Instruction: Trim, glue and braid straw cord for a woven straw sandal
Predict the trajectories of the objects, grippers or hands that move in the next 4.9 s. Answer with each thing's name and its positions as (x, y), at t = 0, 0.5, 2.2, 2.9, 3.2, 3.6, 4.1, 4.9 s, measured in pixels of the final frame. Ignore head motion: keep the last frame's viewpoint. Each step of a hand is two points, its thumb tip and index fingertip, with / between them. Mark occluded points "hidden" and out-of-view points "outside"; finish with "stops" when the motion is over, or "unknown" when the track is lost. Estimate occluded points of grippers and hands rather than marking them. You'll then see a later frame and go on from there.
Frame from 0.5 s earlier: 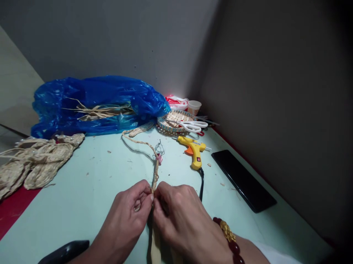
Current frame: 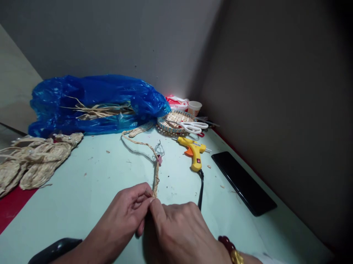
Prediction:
braided straw cord: (156, 182) (157, 181) (152, 180) (150, 180) (151, 180) (151, 180) (150, 185) (149, 181)
left hand: (158, 199)/(152, 212) (160, 194)/(159, 208) (152, 200)/(150, 209) (147, 232)/(157, 221) (151, 235)/(158, 220) (156, 195)/(154, 205) (153, 203)/(144, 214) (153, 202)/(148, 212)
right hand: (157, 230)/(154, 224) (152, 226)/(146, 212) (152, 198)/(153, 210) (153, 196)/(147, 213) (151, 198)/(146, 213) (150, 199)/(145, 207) (160, 211)/(163, 219) (147, 206)/(150, 205)

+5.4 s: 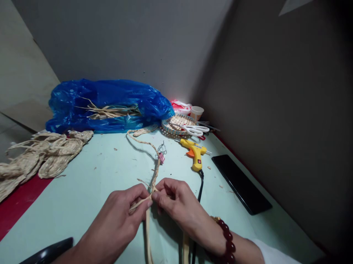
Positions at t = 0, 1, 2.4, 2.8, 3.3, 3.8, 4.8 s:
left hand: (153, 197)/(146, 213) (154, 203)/(152, 212) (158, 197)/(151, 208) (157, 206)/(152, 216) (151, 206)/(144, 231) (157, 221)/(157, 234) (155, 203)/(148, 221)
right hand: (153, 191)/(155, 201) (155, 191)/(155, 199) (153, 195)/(158, 200) (154, 199)/(156, 209) (158, 197)/(158, 207) (155, 203)/(158, 205) (155, 217)/(160, 226)

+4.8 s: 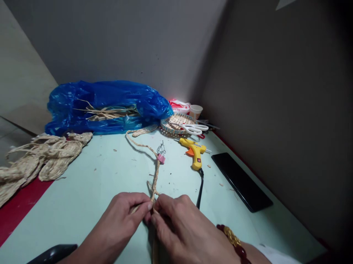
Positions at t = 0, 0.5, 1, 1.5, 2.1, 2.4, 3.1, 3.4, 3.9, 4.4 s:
braided straw cord: (156, 177) (155, 177) (151, 177) (144, 169) (138, 158) (138, 157) (150, 148) (152, 146) stops
pink binder clip: (161, 158) (161, 158) (159, 156) (156, 157) (154, 155) stops
left hand: (155, 203)/(148, 221) (157, 204)/(150, 219) (148, 198)/(138, 219) (133, 188)/(123, 209) (127, 174)/(115, 191) (128, 171)/(117, 186) (145, 155)/(142, 163) (145, 154)/(140, 163) (146, 155)/(146, 160) (146, 156)/(147, 161)
right hand: (155, 217)/(160, 226) (144, 226)/(164, 238) (160, 150)/(161, 152) (157, 150)/(158, 150) (154, 153)/(156, 151) (152, 155)/(155, 154) stops

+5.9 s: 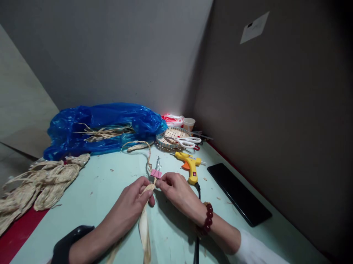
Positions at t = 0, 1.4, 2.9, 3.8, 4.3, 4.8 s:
right hand: (158, 182)/(162, 191) (158, 189)/(157, 195) unknown

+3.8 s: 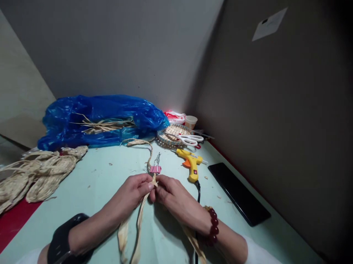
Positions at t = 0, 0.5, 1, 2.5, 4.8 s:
right hand: (156, 186)/(153, 196) (161, 185)/(159, 197) (157, 184)/(162, 197) (160, 188)/(161, 200) unknown

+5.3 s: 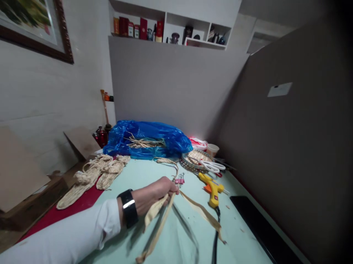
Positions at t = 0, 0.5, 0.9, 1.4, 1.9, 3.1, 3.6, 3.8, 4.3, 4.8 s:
braided straw cord: hidden (177, 191) (182, 194) stops

